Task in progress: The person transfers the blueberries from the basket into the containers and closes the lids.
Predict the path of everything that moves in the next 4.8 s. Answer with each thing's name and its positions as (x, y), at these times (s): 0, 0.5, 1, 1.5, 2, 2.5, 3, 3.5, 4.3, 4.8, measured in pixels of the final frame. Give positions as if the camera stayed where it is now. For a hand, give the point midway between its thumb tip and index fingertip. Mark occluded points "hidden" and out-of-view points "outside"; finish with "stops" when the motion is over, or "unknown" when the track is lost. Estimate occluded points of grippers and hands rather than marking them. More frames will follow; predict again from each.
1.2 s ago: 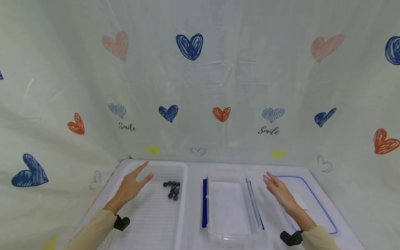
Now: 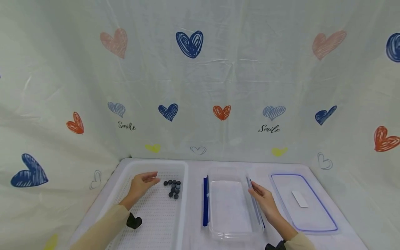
dark blueberry: (166, 183) (166, 183) (166, 183) (166, 183) (166, 182) (166, 182) (164, 181) (164, 179) (167, 173) (176, 168)
left hand: (154, 178) (158, 181) (159, 183) (161, 184) (162, 184) (164, 185) (162, 184) (161, 182) (164, 175) (173, 170)

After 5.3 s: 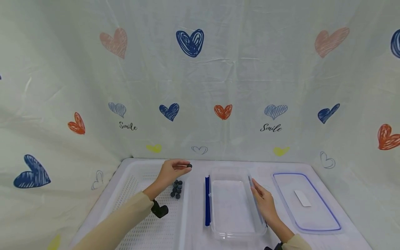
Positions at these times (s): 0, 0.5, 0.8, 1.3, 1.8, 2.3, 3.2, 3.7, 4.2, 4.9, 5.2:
dark blueberry: (189, 166) (201, 165) (209, 167) (216, 170) (224, 178) (214, 194) stops
left hand: (188, 168) (200, 168) (208, 169) (216, 172) (222, 176) (219, 173) (192, 169) (177, 175) (169, 183) (170, 191) (170, 194)

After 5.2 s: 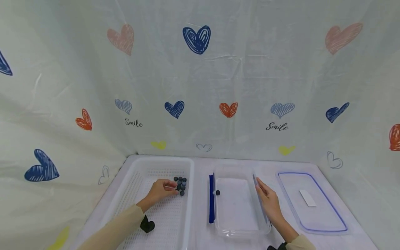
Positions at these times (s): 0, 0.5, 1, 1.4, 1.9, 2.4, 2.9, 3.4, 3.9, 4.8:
dark blueberry: (177, 191) (177, 191) (177, 190) (177, 190) (177, 190) (175, 183) (176, 177) (178, 172) (187, 169) (207, 169)
left hand: (174, 192) (174, 193) (175, 193) (175, 194) (175, 193) (174, 187) (173, 180) (176, 175) (185, 172) (205, 172)

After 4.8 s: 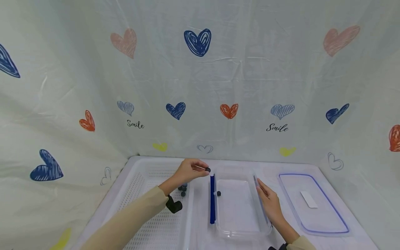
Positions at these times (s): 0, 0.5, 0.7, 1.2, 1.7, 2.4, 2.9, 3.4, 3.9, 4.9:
dark blueberry: (208, 169) (218, 170) (221, 171) (225, 174) (227, 174) (249, 196) stops
left hand: (206, 172) (217, 173) (220, 174) (223, 177) (227, 178) (225, 175) (214, 170) (199, 167) (187, 169) (176, 182)

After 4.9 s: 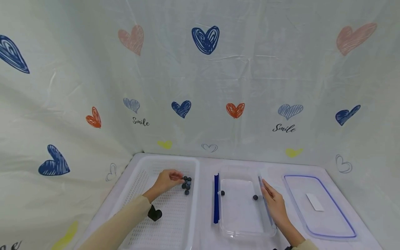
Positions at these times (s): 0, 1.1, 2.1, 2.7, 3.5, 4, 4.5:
dark blueberry: (184, 186) (184, 185) (184, 185) (181, 182) (180, 174) (185, 170) (195, 168)
left hand: (180, 180) (181, 189) (181, 189) (178, 185) (177, 176) (182, 172) (193, 170)

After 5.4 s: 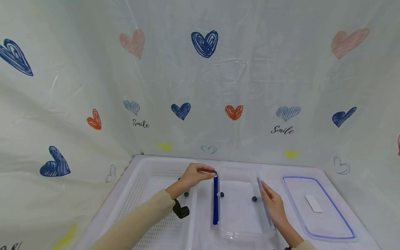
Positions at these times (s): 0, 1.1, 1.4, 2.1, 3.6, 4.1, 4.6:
dark blueberry: (215, 173) (229, 178) (232, 183) (225, 236) stops
left hand: (213, 174) (228, 180) (229, 182) (220, 175) (184, 183) (182, 189) (183, 193)

